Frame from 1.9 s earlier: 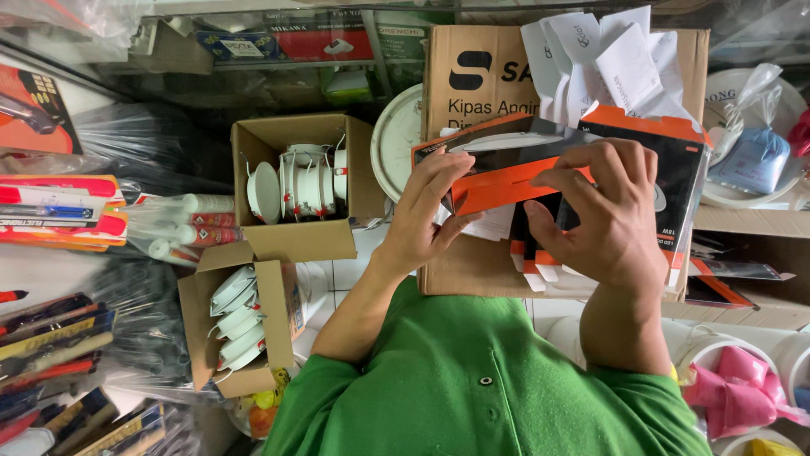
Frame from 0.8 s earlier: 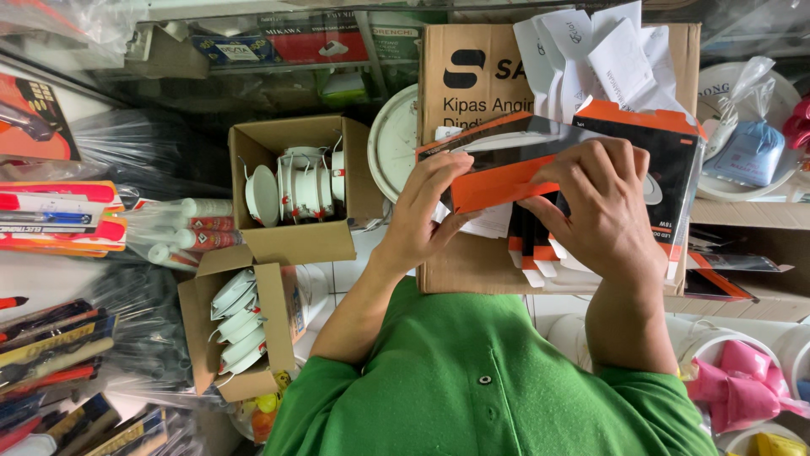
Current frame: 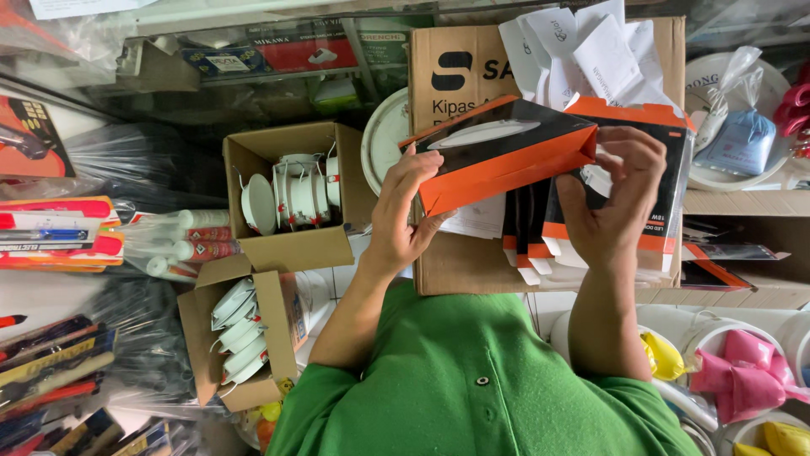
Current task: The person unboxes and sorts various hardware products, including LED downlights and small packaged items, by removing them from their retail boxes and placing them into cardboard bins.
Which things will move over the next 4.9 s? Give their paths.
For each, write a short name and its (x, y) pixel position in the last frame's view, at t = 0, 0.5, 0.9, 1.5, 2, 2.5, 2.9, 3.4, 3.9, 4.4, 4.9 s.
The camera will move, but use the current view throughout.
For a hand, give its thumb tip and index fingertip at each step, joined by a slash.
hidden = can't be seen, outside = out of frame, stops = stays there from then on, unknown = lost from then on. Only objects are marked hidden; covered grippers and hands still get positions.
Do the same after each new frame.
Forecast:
black and orange LED downlight box: (502, 152) (501, 152) (487, 146) (484, 138) (474, 96) (465, 119) (455, 116) stops
white instruction leaflet: (476, 219) (476, 219) (476, 219) (476, 219) (476, 219) (476, 219) (476, 219) (476, 219) (459, 193) (456, 183) (467, 178)
flattened black and orange downlight boxes: (658, 184) (658, 184) (658, 184) (658, 184) (658, 184) (658, 184) (658, 184) (658, 184) (625, 168) stops
left hand: (460, 208)/(434, 166) (462, 215)/(439, 175) (463, 219)/(444, 187) (433, 208)/(395, 173) (382, 156)/(388, 138) (439, 171)/(378, 96) (388, 137)/(382, 131) (404, 143)/(395, 137) (408, 148)/(398, 144) (403, 142)/(397, 133) (402, 140)/(396, 133)
right hand: (564, 172)/(605, 142) (567, 165)/(595, 159) (578, 159)/(602, 131) (533, 178)/(603, 101) (521, 159)/(589, 93) (528, 161)/(525, 129) (523, 148)/(565, 110) (457, 201)/(475, 142) (480, 176)/(493, 132) (498, 150)/(500, 142) (515, 154)/(519, 149)

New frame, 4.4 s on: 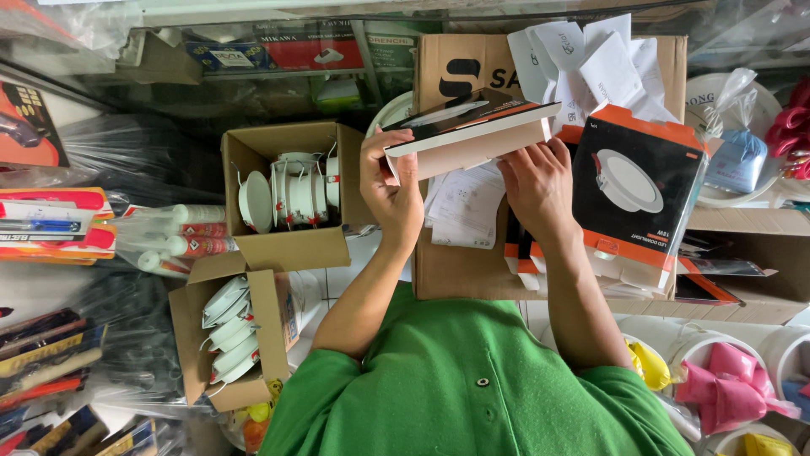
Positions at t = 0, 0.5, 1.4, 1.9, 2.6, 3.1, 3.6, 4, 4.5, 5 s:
black and orange LED downlight box: (466, 133) (465, 130) (472, 134) (462, 131) (475, 134) (476, 132) (479, 130) (476, 140) (502, 147) (431, 195)
white instruction leaflet: (471, 200) (481, 196) (542, 240) (552, 203) (540, 228) (480, 199) (448, 191) hidden hidden hidden
left hand: (410, 150)/(404, 141) (409, 148)/(403, 140) (420, 152)/(413, 144) (423, 154)/(415, 146) (424, 152)/(416, 143) (428, 156)/(420, 150) (429, 157)/(420, 152) (468, 233)/(472, 225) (464, 181)/(463, 162) (405, 235)/(399, 222)
right hand: (502, 161)/(504, 154) (518, 166)/(522, 161) (585, 221)/(604, 221) (593, 246)/(620, 249) (580, 274)/(596, 270) (521, 185)/(510, 175) (489, 178)/(480, 160) (481, 174)/(471, 159) (503, 173)/(493, 168) (457, 207)/(434, 200)

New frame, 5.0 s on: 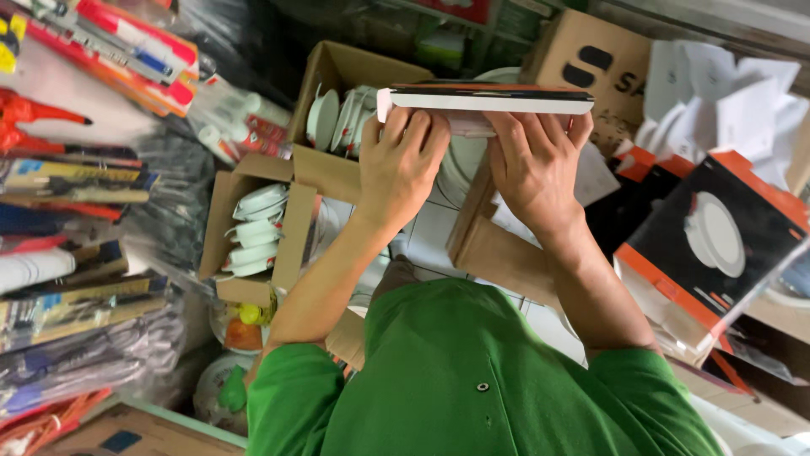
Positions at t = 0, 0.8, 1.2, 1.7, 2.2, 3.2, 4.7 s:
black and orange LED downlight box: (486, 104) (296, 102) (263, 78) (257, 68) (253, 60) (248, 56) (313, 91)
round white LED downlight: (393, 47) (393, 47) (393, 47) (320, 35) (288, 12) (275, 1) outside
left hand: (436, 136)/(441, 115) (280, 133)/(283, 127) (256, 112)/(255, 108) (252, 97)/(249, 90) (248, 91)/(244, 82) (245, 92)/(242, 82) (290, 114)/(287, 115)
right hand: (501, 132)/(489, 106) (347, 117)/(344, 72) (396, 103)/(395, 84) (387, 107)/(388, 86) (341, 91)/(346, 86) (404, 29)/(413, 12) (296, 33)/(292, 22)

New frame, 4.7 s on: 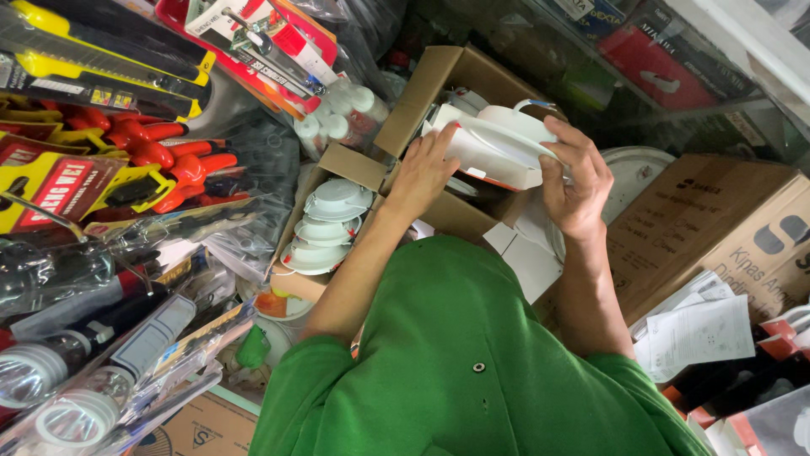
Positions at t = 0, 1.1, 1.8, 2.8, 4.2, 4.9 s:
black and orange LED downlight box: (483, 158) (471, 145) (477, 143) (481, 151) (476, 156) (473, 154)
round white LED downlight: (519, 130) (472, 149) (457, 148) (461, 158) hidden hidden
left hand: (447, 168)/(444, 168) (439, 171)/(451, 165) (445, 170)/(449, 167) (441, 156)/(441, 135) (460, 155)/(436, 123) (447, 150)/(439, 121)
right hand: (544, 151)/(552, 144) (488, 162)/(490, 153) (470, 172)/(460, 161) (471, 177)/(459, 165) (508, 176)/(511, 160) (508, 177)/(508, 162)

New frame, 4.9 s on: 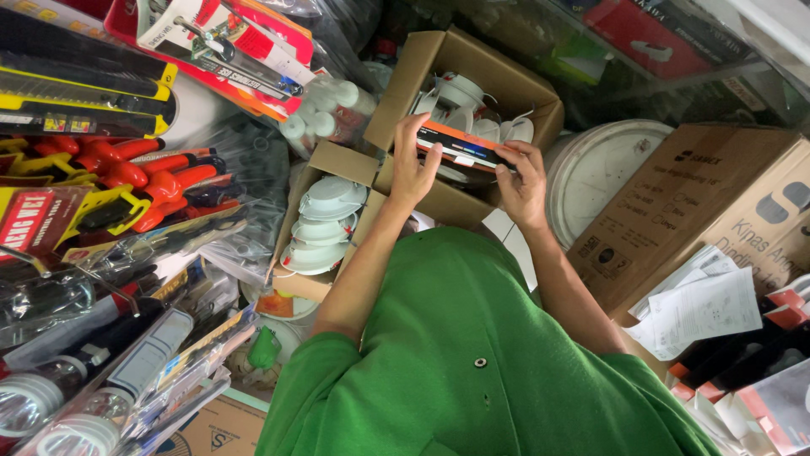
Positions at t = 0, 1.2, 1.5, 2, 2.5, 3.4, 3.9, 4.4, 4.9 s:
left hand: (436, 144)/(425, 114) (426, 130)/(430, 114) (427, 130)/(431, 113) (430, 132)/(432, 113) (426, 134)/(431, 118) (441, 141)/(442, 123) (440, 143)/(442, 124) (443, 144)/(442, 125) (436, 149)/(433, 121)
right hand: (501, 166)/(499, 151) (487, 170)/(495, 154) (469, 166)/(471, 158) (472, 164)/(472, 158) (469, 165)/(480, 149) (471, 167)/(474, 162) (466, 165)/(478, 139) (469, 165)/(479, 136) (489, 168)/(513, 129)

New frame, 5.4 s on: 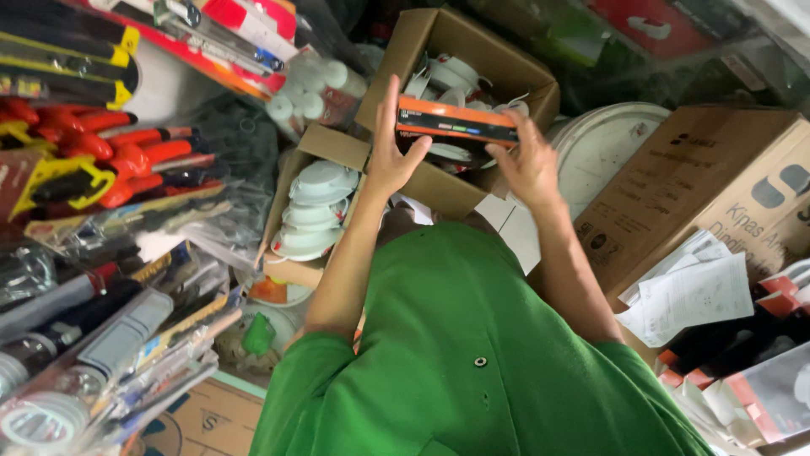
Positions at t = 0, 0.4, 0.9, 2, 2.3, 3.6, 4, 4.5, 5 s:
black and orange LED downlight box: (456, 123) (440, 94) (424, 159) (395, 228) (383, 287) (388, 350) (386, 348) (400, 339) (400, 339)
left hand: (423, 138)/(395, 85) (375, 177)/(344, 135) (358, 241)/(345, 228) (376, 361)/(351, 351) (397, 400)/(365, 429) (386, 415)/(388, 411) (381, 420)/(378, 410) (401, 433)/(388, 431) (419, 396)/(412, 393)
right hand: (490, 146)/(508, 111) (492, 124)/(506, 83) (440, 219)/(428, 178) (419, 361)/(390, 334) (405, 424)/(378, 402) outside outside (409, 435)/(390, 430) (431, 368)/(422, 362)

